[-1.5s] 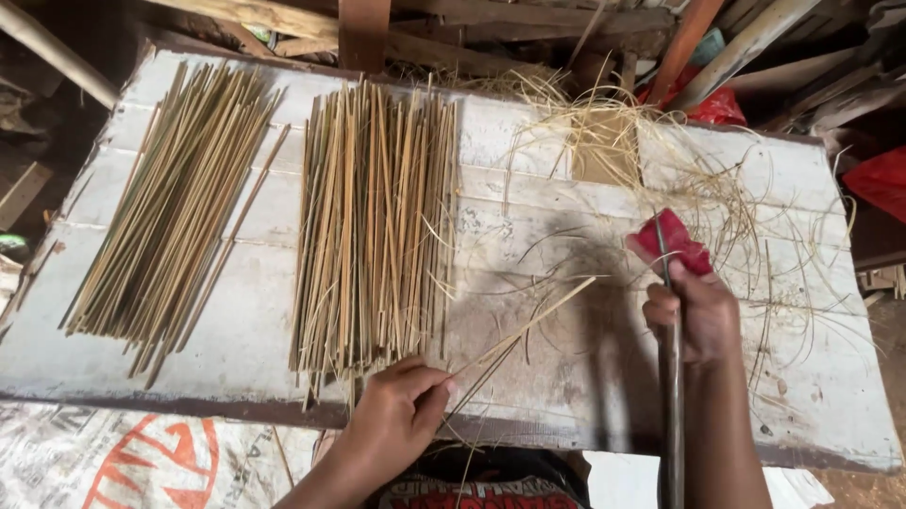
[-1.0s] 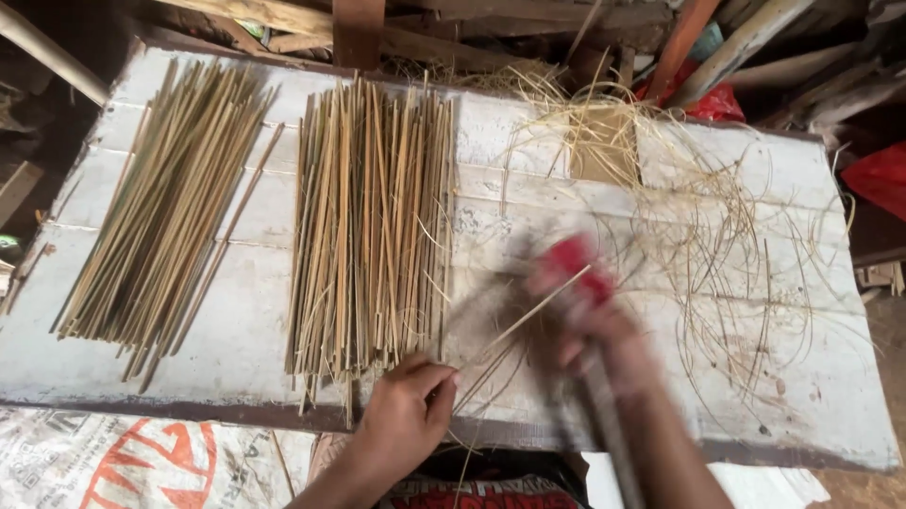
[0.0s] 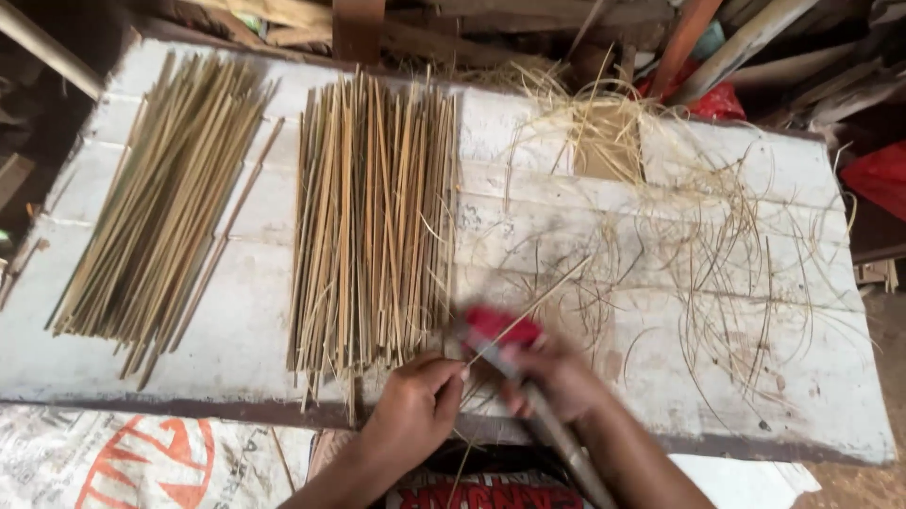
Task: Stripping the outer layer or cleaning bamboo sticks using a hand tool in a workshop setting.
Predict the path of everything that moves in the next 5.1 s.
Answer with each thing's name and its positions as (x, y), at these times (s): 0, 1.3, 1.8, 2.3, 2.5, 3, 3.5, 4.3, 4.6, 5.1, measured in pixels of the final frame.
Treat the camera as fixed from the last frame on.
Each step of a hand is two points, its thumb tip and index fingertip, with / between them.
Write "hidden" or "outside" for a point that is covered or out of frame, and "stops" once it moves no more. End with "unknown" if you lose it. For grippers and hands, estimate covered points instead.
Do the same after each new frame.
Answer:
long-handled knife: (541, 410) (610, 366) (635, 354) (617, 365) (576, 401) (526, 418) (556, 411) (588, 396) (599, 359) (405, 281)
red cloth: (501, 328) (584, 270) (605, 255) (576, 269) (525, 292) (485, 334) (512, 319) (547, 275) (565, 252) (317, 178)
thin bamboo stick: (527, 314) (529, 319) (511, 328) (527, 323) (515, 316) (509, 325) (505, 336) (492, 345) (473, 348) hidden
left hand: (456, 382)/(471, 391) (439, 391)/(454, 381) (418, 395)/(432, 385) (445, 406)/(449, 415) (447, 401)/(455, 411) (447, 373)/(460, 375) (457, 395)/(464, 406) (438, 399)/(459, 399) (420, 409)/(439, 399) (224, 231)/(186, 213)
right hand: (510, 357)/(495, 346) (579, 292)/(561, 277) (604, 280)/(587, 253) (570, 292)/(547, 258) (534, 323)/(523, 294) (495, 346)/(482, 321) (513, 350)/(489, 309) (553, 314)/(541, 315) (558, 273)/(572, 285) (313, 200)/(321, 200)

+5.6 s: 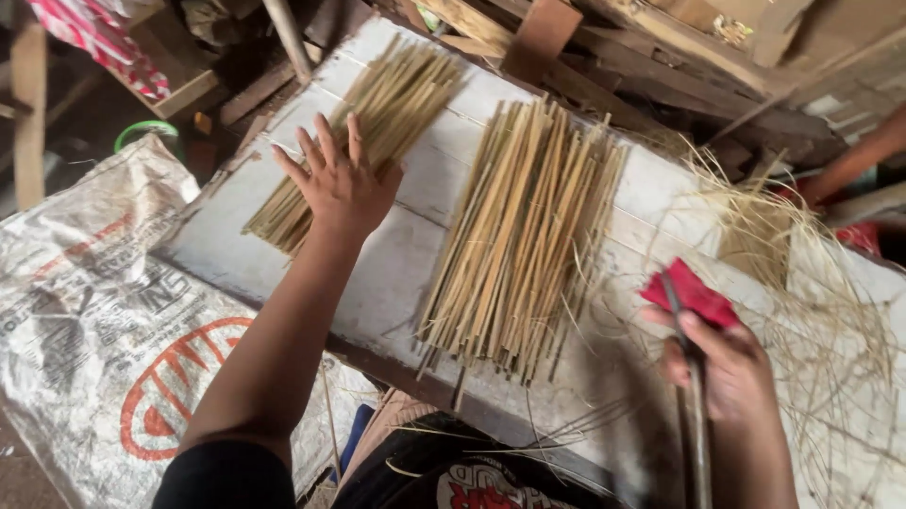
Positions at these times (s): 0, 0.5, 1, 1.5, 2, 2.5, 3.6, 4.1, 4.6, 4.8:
long-handled knife: (697, 389) (728, 469) (726, 468) (695, 490) (661, 490) (639, 484) (665, 480) (688, 477) (684, 473) (749, 483)
red cloth: (689, 296) (740, 389) (734, 366) (673, 378) (634, 382) (618, 375) (639, 382) (667, 372) (666, 369) (750, 376)
thin bamboo stick: hidden hidden (670, 370) (695, 386) (678, 370) (708, 360) (684, 373) (667, 380) (639, 384) (654, 395)
left hand: (408, 164)/(358, 117) (523, 272)/(523, 270) (603, 387)/(610, 380) (581, 411)/(589, 411) (580, 409)/(592, 413) (576, 413)/(596, 415) (573, 417)/(587, 426) (566, 398)/(573, 407) (545, 385)/(562, 388) (525, 402)/(540, 401)
right hand: (686, 322)/(664, 297) (740, 423)/(723, 387) (747, 410)/(712, 359) (681, 406)/(650, 352) (634, 412)/(610, 382) (639, 415)/(625, 370) (644, 411)/(613, 374) (669, 400)/(649, 372) (665, 392)/(645, 353) (741, 396)/(715, 382)

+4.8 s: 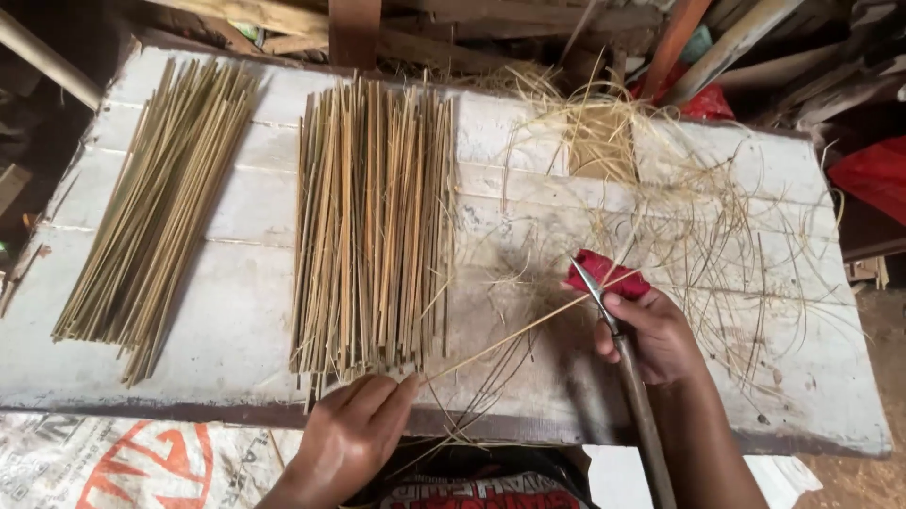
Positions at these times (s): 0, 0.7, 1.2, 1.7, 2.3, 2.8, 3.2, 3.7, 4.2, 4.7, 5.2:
long-handled knife: (630, 375) (572, 404) (625, 376) (614, 393) (573, 404) (594, 392) (606, 385) (522, 420) (535, 414) (589, 388) (619, 375)
red cloth: (606, 276) (538, 299) (615, 283) (583, 296) (544, 288) (559, 278) (578, 266) (484, 348) (494, 337) (553, 298) (594, 274)
thin bamboo stick: (521, 331) (495, 346) (342, 125) (407, 293) (508, 307) (527, 316) (529, 313) (506, 328) (531, 308) (516, 339) (510, 341)
left hand: (404, 387)/(415, 381) (457, 381)/(465, 382) (370, 231)/(410, 227) (394, 307)/(401, 297) (434, 359)/(442, 355) (452, 379)/(459, 380) (449, 382)/(462, 369) (454, 383)/(464, 395) (460, 391)/(481, 377) (448, 402)/(471, 389) (431, 398)/(446, 394)
right hand: (602, 298)/(582, 292) (544, 337)/(532, 345) (622, 304)/(603, 279) (613, 315)/(572, 281) (537, 335)/(526, 334) (570, 320)/(568, 318) (583, 307)/(575, 301) (498, 365)/(477, 334) (510, 362)/(485, 330) (559, 327)/(530, 285) (575, 308)/(560, 276)

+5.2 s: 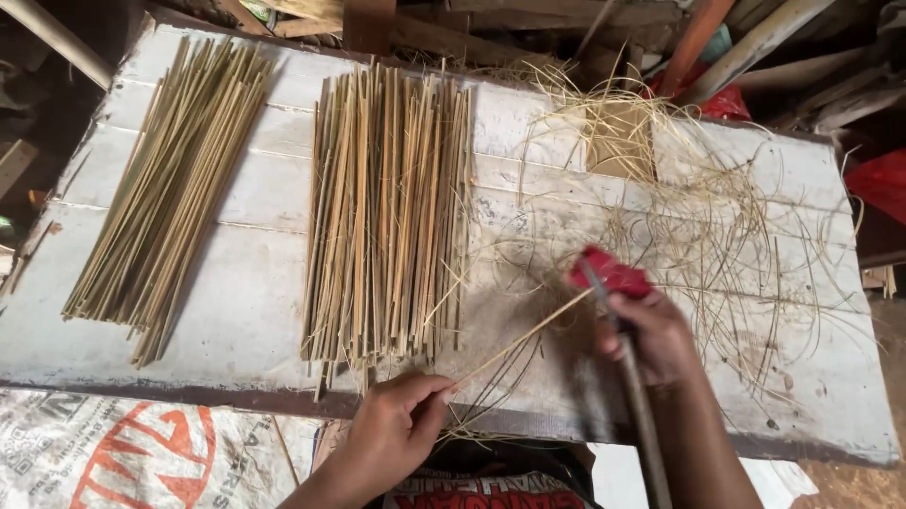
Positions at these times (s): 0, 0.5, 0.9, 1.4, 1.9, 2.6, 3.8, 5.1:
long-handled knife: (633, 375) (620, 368) (641, 355) (595, 379) (523, 407) (443, 200) (627, 368) (538, 421)
red cloth: (610, 273) (600, 261) (632, 258) (571, 287) (484, 326) (371, 76) (621, 292) (510, 347)
thin bamboo stick: (524, 336) (512, 317) (513, 321) (510, 327) (480, 337) hidden hidden hidden
left hand: (442, 391)/(458, 388) (427, 379)/(443, 374) (417, 373)/(432, 375) (424, 374)/(432, 367) (446, 357)/(453, 354) (235, 259)/(237, 256) (358, 228)/(353, 230) (476, 376)/(488, 371)
right hand: (591, 306)/(575, 273) (592, 309)/(576, 273) (610, 295)/(603, 269) (563, 321)/(543, 296) (492, 356)/(474, 323) (371, 106)/(381, 111) (627, 325)/(606, 296) (529, 355)/(517, 309)

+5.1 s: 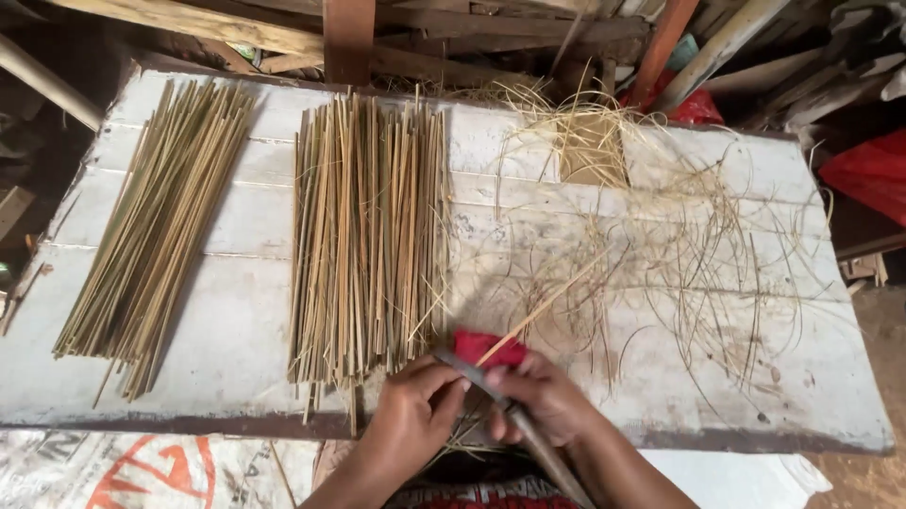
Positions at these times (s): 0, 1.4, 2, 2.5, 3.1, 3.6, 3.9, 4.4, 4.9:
long-handled knife: (521, 420) (547, 412) (546, 397) (582, 386) (632, 353) (606, 366) (571, 386) (569, 378) (530, 410)
red cloth: (490, 349) (509, 309) (506, 312) (544, 289) (611, 242) (580, 264) (531, 295) (538, 280) (494, 331)
thin bamboo stick: (538, 311) (531, 300) (534, 299) (534, 305) (521, 313) (514, 322) (510, 316) (463, 354) (458, 361)
left hand: (456, 379)/(467, 373) (449, 379)/(463, 364) (449, 375)/(458, 367) (449, 367)/(456, 361) (428, 366)/(432, 360) (432, 359)/(432, 355) (429, 354)/(428, 354) (439, 370)/(447, 365) (445, 370)/(453, 364)
right hand: (508, 355)/(496, 311) (529, 346)/(513, 335) (513, 337)/(487, 309) (548, 312)/(520, 278) (598, 282)/(581, 239) (574, 285)/(562, 257) (536, 317)/(526, 298) (524, 316)/(511, 281) (493, 359)/(473, 340)

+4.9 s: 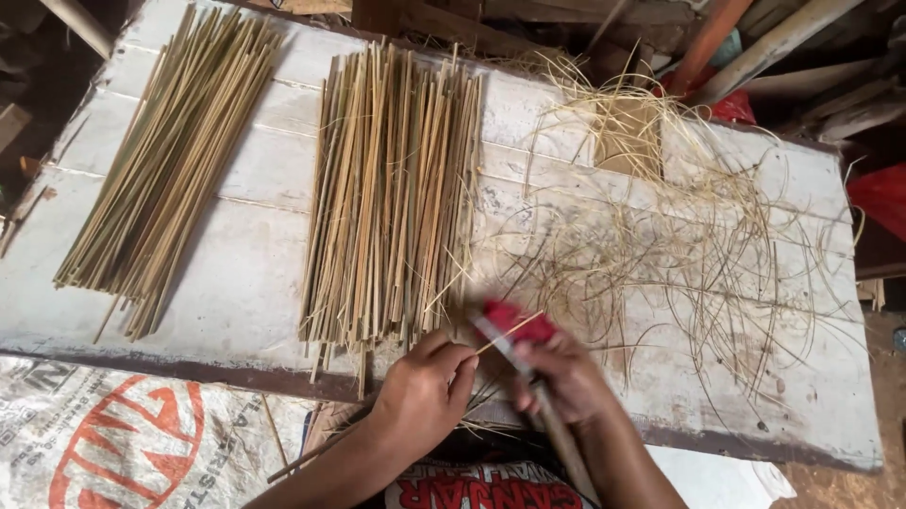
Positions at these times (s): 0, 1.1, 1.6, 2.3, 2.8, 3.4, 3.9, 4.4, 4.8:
long-handled knife: (548, 407) (654, 389) (666, 399) (658, 377) (602, 385) (642, 353) (556, 420) (544, 410) (539, 411)
red cloth: (518, 322) (660, 305) (680, 312) (669, 282) (572, 289) (638, 243) (516, 316) (504, 327) (501, 330)
thin bamboo stick: (481, 349) (443, 173) (592, 81) (564, 301) (557, 312) (553, 299) (539, 310) (536, 307) (530, 314)
curly bamboo shavings: (672, 223) (672, 223) (679, 207) (678, 179) stops
left hand: (467, 357)/(476, 352) (463, 264)/(472, 247) (579, 183)/(581, 201) (402, 312)/(416, 280) (472, 362)/(482, 360) (454, 367)/(464, 369) (460, 366)/(475, 354) (459, 368)/(471, 373) (457, 374)/(464, 383)
right hand: (516, 351)/(494, 329) (658, 335)/(650, 318) (676, 346)/(668, 325) (661, 315)/(642, 286) (578, 318)/(573, 279) (617, 294)/(606, 246) (537, 342)/(519, 320) (511, 352)/(493, 333) (511, 355)/(495, 336)

